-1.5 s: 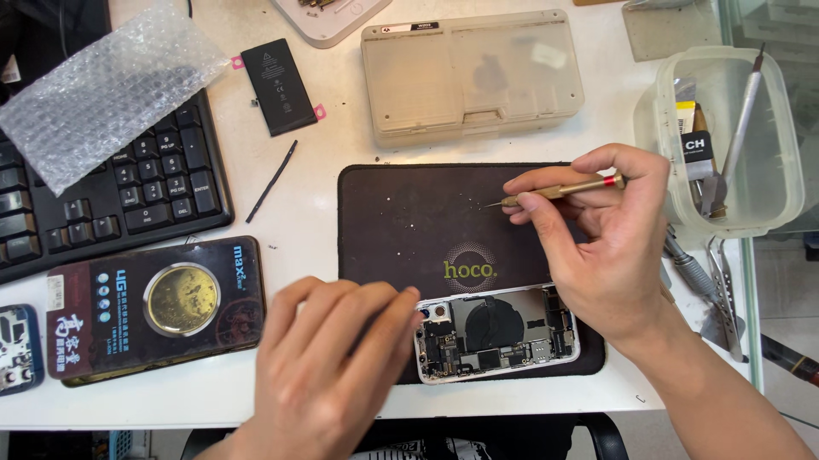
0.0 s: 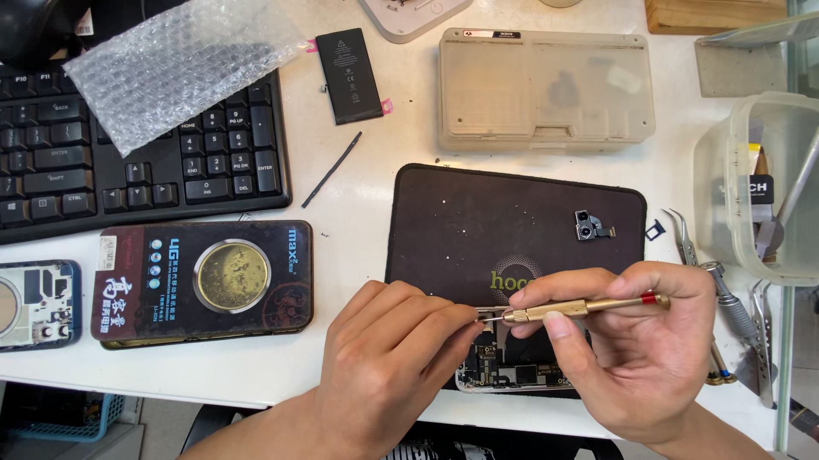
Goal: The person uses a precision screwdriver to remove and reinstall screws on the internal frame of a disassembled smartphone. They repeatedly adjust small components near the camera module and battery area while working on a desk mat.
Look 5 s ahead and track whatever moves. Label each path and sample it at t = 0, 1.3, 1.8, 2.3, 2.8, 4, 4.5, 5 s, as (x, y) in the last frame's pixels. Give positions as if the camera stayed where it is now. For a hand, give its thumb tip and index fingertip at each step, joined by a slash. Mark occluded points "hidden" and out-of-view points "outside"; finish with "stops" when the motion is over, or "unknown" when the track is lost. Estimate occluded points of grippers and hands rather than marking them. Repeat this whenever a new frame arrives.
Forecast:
gold screwdriver with red band: (578, 308) (570, 311) (568, 311) (577, 322) (526, 404) (500, 409) (512, 399) (503, 400)
opened white smartphone: (525, 359) (525, 359) (525, 359) (525, 359) (525, 359) (546, 355) stops
left hand: (474, 332)/(468, 316) (471, 339)/(465, 324) (471, 340)/(467, 322) (474, 352)/(467, 310) (471, 413)/(474, 299) (477, 422)/(469, 305) stops
right hand: (556, 315)/(616, 281) (548, 321)/(600, 283) (548, 323)/(597, 283) (560, 333)/(615, 297) (517, 417)/(547, 436) (484, 393)/(495, 404) (502, 410)/(518, 414) (495, 394)/(504, 408)

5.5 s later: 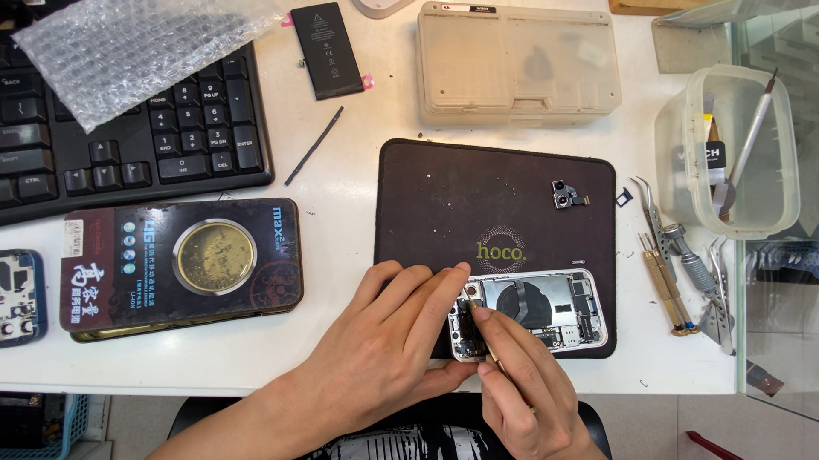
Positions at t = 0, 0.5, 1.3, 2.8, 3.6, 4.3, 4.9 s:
gold screwdriver with red band: (491, 355) (492, 371) (481, 349) (480, 351) (473, 328) (472, 322) (472, 320)
right hand: (482, 353)/(494, 360) (468, 362)/(467, 354) (478, 363)/(476, 341) (459, 352)/(467, 330) (468, 351)/(469, 325) stops

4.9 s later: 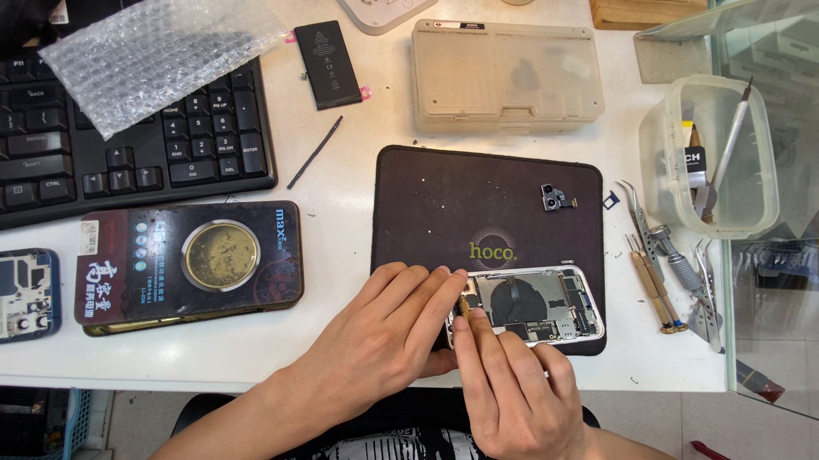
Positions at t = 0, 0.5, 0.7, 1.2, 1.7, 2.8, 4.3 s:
gold screwdriver with red band: (466, 313) (489, 360) (600, 372) (621, 231) (587, 141) (556, 258) (639, 239)
plain brass screwdriver: (648, 285) (648, 285) (648, 285) (648, 285) (648, 285) (648, 285) (722, 320)
left hand: (454, 361)/(453, 276) (458, 364)/(451, 274) (463, 366)/(453, 274) (459, 355)/(453, 272) (463, 360)/(448, 275) (469, 306)/(464, 292) (468, 306)/(461, 298)
right hand: (465, 344)/(464, 317) (484, 383)/(484, 360) (575, 384)/(596, 350) (615, 242)/(654, 191) (568, 164)/(604, 111) (550, 271)/(572, 216) (714, 336)/(734, 338)

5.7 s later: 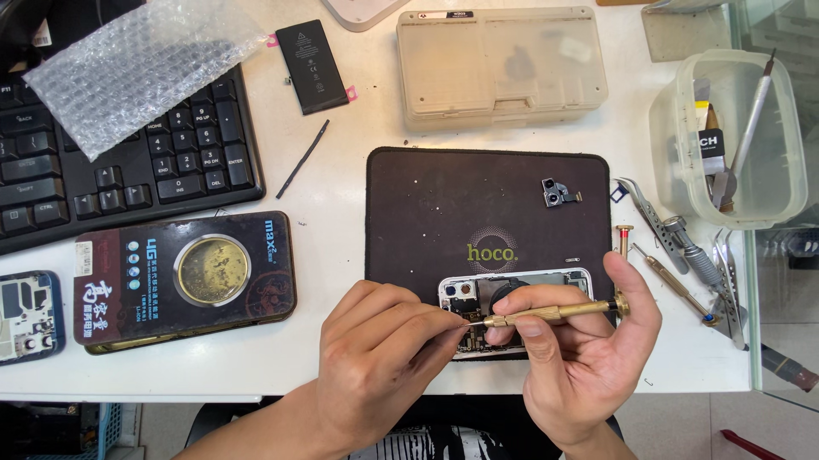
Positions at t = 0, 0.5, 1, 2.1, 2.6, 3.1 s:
plain brass screwdriver: (550, 314) (546, 315) (551, 366) (500, 357) (483, 352) (486, 333)
right hand: (528, 314)/(609, 256) (527, 315)/(603, 257) (534, 356)/(575, 362) (490, 354)/(503, 352) (482, 347)/(474, 345) (478, 352)/(486, 336)

